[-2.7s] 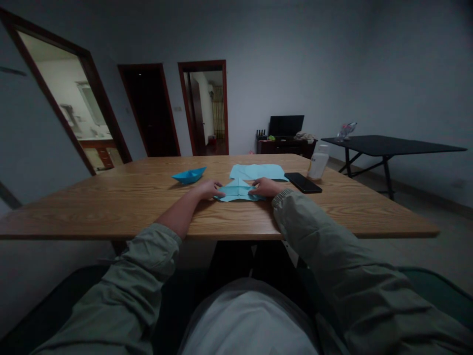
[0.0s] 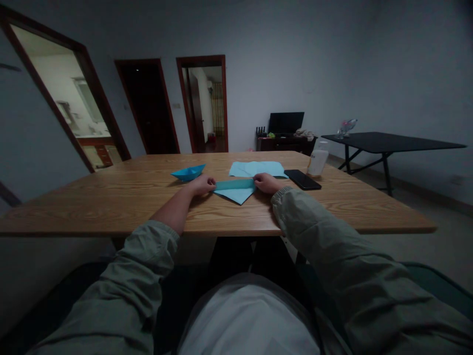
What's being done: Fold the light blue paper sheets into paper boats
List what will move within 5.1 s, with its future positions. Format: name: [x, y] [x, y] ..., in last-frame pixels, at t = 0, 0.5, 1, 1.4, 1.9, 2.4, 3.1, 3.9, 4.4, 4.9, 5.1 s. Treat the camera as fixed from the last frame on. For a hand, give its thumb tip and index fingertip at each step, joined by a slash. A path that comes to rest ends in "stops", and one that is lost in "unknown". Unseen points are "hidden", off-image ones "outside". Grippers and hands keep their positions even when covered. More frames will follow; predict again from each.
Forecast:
light blue folded paper: [236, 190] [235, 193] [235, 195] [236, 196] [236, 194] [236, 195] [235, 190] [236, 186] [236, 185] [236, 177] [235, 171]
right hand: [256, 182]/[253, 185] [253, 186]/[253, 187] [254, 192]/[251, 190] [254, 192]/[252, 188] [259, 184]/[256, 185] [255, 189]/[256, 188] [253, 183]/[252, 180] [255, 188]/[254, 187] [248, 191]/[249, 188] [250, 175]/[250, 178] [250, 168]/[247, 166]

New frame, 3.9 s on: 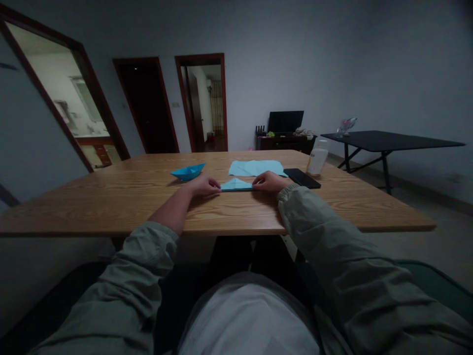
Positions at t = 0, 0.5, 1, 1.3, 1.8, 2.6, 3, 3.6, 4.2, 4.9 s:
light blue folded paper: [236, 185] [236, 185] [236, 177] [235, 170] [235, 184] [234, 172] [230, 166] [222, 164] [232, 169] [233, 171]
right hand: [255, 187]/[254, 187] [248, 190]/[249, 187] [250, 175]/[250, 177] [249, 168]/[247, 166] [249, 184]/[249, 184] [243, 168]/[241, 167] [227, 174]/[225, 163] [230, 180]/[230, 161] [247, 169]/[241, 165] [245, 174]/[236, 172]

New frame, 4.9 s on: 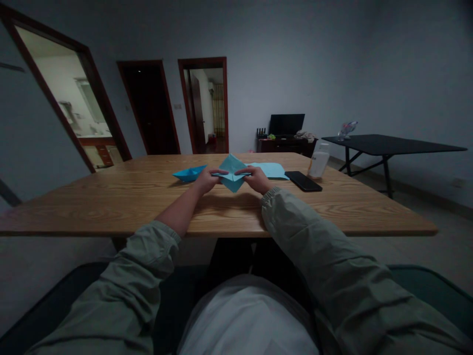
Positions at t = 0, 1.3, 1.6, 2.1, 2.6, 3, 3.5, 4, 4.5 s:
left hand: [224, 179]/[228, 174] [225, 166]/[226, 166] [230, 173]/[232, 174] [229, 170]/[229, 171] [229, 175]/[228, 167] [227, 176]/[228, 168] [226, 177]/[227, 171] [225, 170]/[223, 175] [232, 178]/[230, 176]
right hand: [244, 177]/[235, 174] [235, 185]/[236, 186] [238, 179]/[237, 179] [235, 178]/[235, 166] [236, 175]/[237, 175] [239, 174]/[237, 167] [241, 175]/[236, 171] [240, 170]/[241, 175] [233, 178]/[233, 177]

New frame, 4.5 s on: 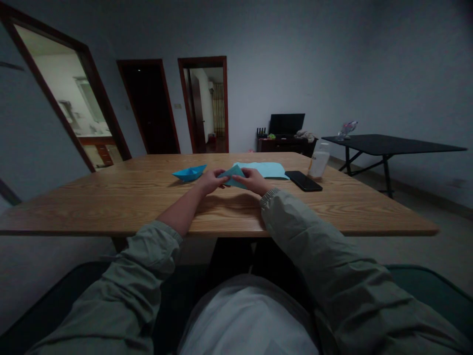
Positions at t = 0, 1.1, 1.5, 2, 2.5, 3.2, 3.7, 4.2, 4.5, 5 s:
left hand: [232, 178]/[230, 176] [239, 168]/[238, 172] [242, 171]/[239, 172] [241, 174]/[242, 169] [237, 174]/[240, 167] [229, 176]/[234, 164] [228, 173]/[233, 163] [233, 173]/[229, 161] [233, 171]/[230, 169] [233, 167]/[229, 167]
right hand: [234, 178]/[234, 178] [240, 168]/[243, 157] [234, 176]/[232, 165] [233, 177]/[232, 168] [235, 175]/[232, 168] [241, 175]/[238, 165] [247, 173]/[238, 163] [242, 171]/[240, 162] [241, 173]/[239, 171] [235, 177]/[238, 173]

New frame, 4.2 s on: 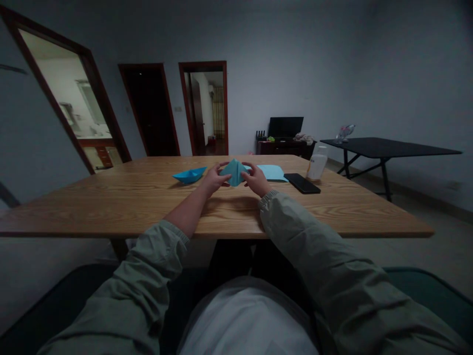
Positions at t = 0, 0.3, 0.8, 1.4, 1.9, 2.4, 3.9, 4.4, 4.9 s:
light blue folded paper: [234, 174] [234, 175] [232, 174] [234, 176] [235, 182] [237, 188] [238, 181] [230, 176] [230, 178]
left hand: [233, 176]/[229, 164] [234, 174]/[230, 172] [233, 170]/[229, 170] [236, 180]/[233, 176] [235, 184]/[234, 182] [236, 187]/[234, 186] [235, 177]/[237, 177] [230, 175]/[230, 173] [226, 167]/[230, 171]
right hand: [242, 174]/[240, 165] [241, 176]/[239, 174] [235, 179]/[238, 176] [238, 181]/[240, 179] [236, 179]/[236, 178] [246, 179]/[242, 172] [244, 177]/[238, 173] [235, 182]/[233, 172] [232, 186]/[232, 167]

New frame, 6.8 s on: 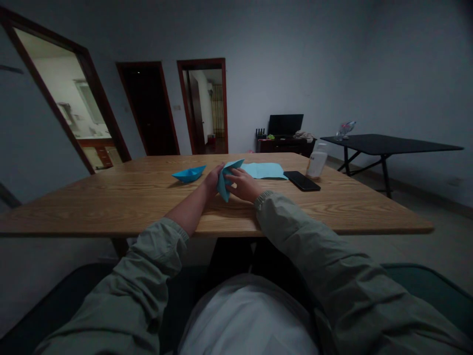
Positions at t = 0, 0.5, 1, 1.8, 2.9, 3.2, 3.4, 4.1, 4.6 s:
right hand: [226, 186]/[222, 179] [226, 187]/[222, 180] [227, 185]/[223, 174] [228, 182]/[226, 171] [228, 182]/[224, 174] [229, 177]/[228, 168] [228, 177]/[228, 170] [230, 176]/[229, 171] [228, 181]/[228, 174]

